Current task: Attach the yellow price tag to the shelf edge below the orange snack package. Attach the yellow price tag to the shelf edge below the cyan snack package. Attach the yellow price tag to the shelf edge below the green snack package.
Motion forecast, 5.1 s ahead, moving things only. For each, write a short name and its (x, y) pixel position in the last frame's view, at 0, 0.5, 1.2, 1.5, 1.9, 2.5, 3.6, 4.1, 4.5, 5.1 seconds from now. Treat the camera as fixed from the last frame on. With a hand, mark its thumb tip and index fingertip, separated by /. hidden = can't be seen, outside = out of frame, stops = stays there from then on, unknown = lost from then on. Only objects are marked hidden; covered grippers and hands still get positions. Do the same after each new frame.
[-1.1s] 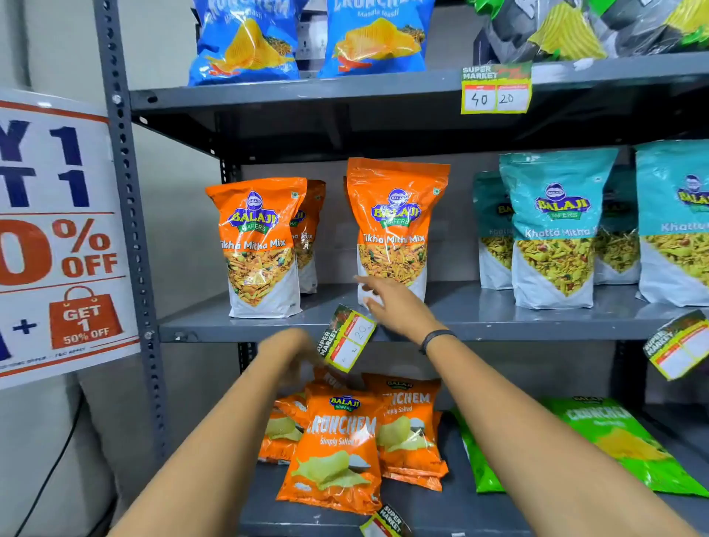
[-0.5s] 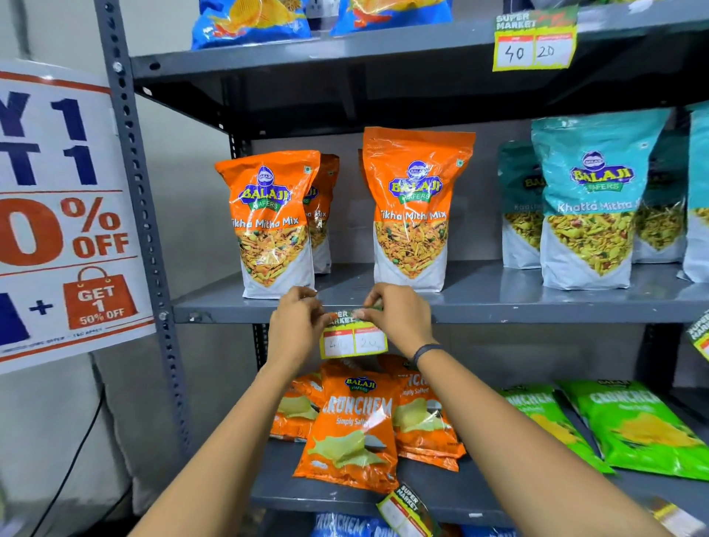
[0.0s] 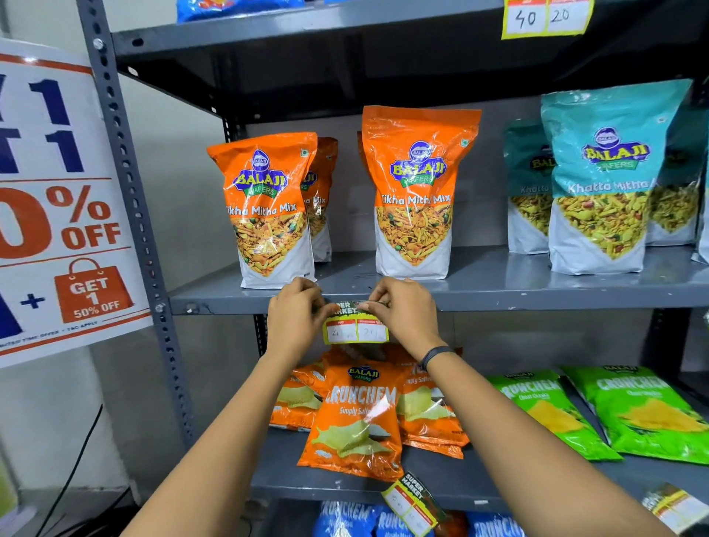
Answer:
yellow price tag: (674, 508) (674, 508) (674, 508) (674, 508) (674, 508) (674, 508) (677, 511) outside (667, 529) (680, 521)
left hand: (335, 306)/(320, 310) (351, 296)/(321, 296) outside/(695, 338) outside outside outside/(704, 300) (659, 510)/outside (641, 522)/(623, 527) (613, 519)/(606, 524) (645, 505)/(613, 508)
right hand: (358, 302)/(372, 303) (369, 299)/(379, 292) outside outside outside outside (650, 471)/(632, 464) outside outside (683, 519)/(691, 511)

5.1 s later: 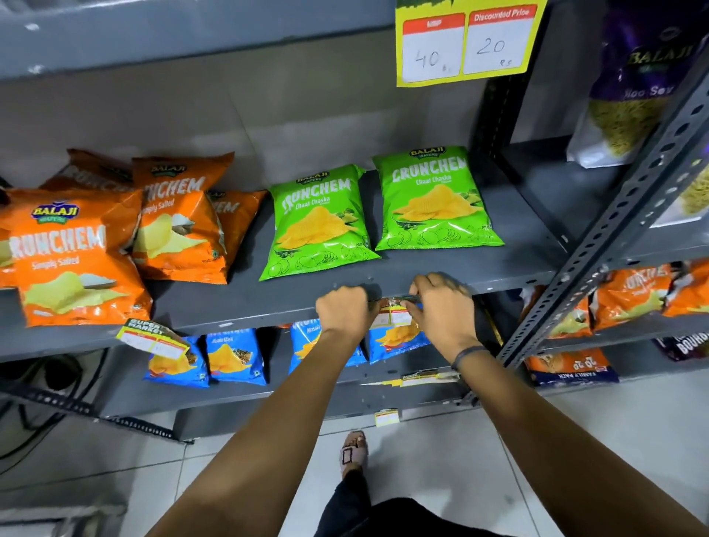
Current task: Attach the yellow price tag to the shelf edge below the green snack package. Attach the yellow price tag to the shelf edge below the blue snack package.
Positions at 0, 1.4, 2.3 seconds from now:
yellow price tag: (392, 313) (330, 319) (330, 319)
yellow price tag: (153, 338) (139, 362) (135, 350)
left hand: (380, 299)/(355, 305) (119, 347)/(119, 348) (127, 341)/(105, 344)
right hand: (407, 306)/(416, 298) (159, 349)/(166, 351) (157, 337)/(170, 343)

